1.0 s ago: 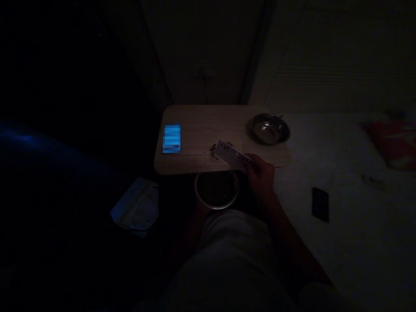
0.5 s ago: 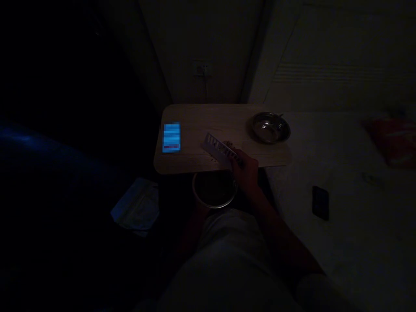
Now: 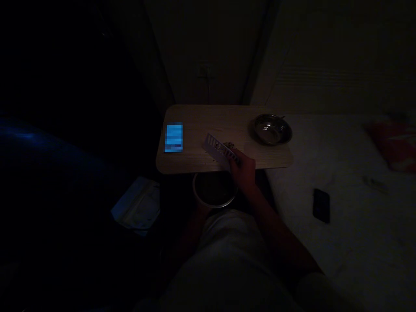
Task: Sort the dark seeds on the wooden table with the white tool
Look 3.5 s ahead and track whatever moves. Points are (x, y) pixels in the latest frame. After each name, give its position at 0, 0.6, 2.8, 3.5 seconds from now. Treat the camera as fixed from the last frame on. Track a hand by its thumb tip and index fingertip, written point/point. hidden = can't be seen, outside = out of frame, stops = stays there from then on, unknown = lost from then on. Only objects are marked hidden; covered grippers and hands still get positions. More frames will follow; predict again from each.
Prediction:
white slotted flat tool: (221, 152) (220, 153) (214, 160) (221, 155)
right hand: (227, 157)/(223, 150) (226, 158)/(222, 151) (224, 164)/(217, 163) (226, 160)/(222, 155)

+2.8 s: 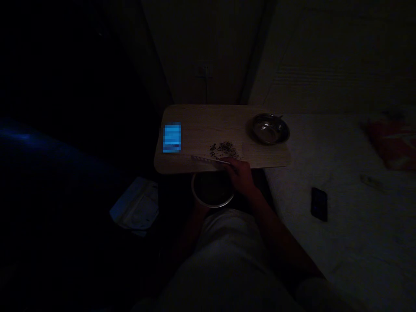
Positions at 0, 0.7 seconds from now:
white slotted flat tool: (211, 160) (218, 155)
right hand: (220, 164)/(213, 163) (223, 160)/(219, 155)

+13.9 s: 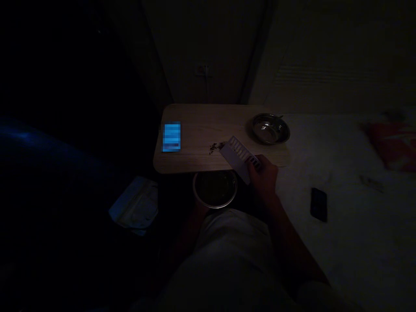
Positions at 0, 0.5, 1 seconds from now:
white slotted flat tool: (240, 159) (222, 158) (217, 151)
pile of dark seeds: (217, 148) (231, 145) hidden
right hand: (247, 160)/(248, 162) (227, 160)/(234, 161) (222, 152)/(230, 153)

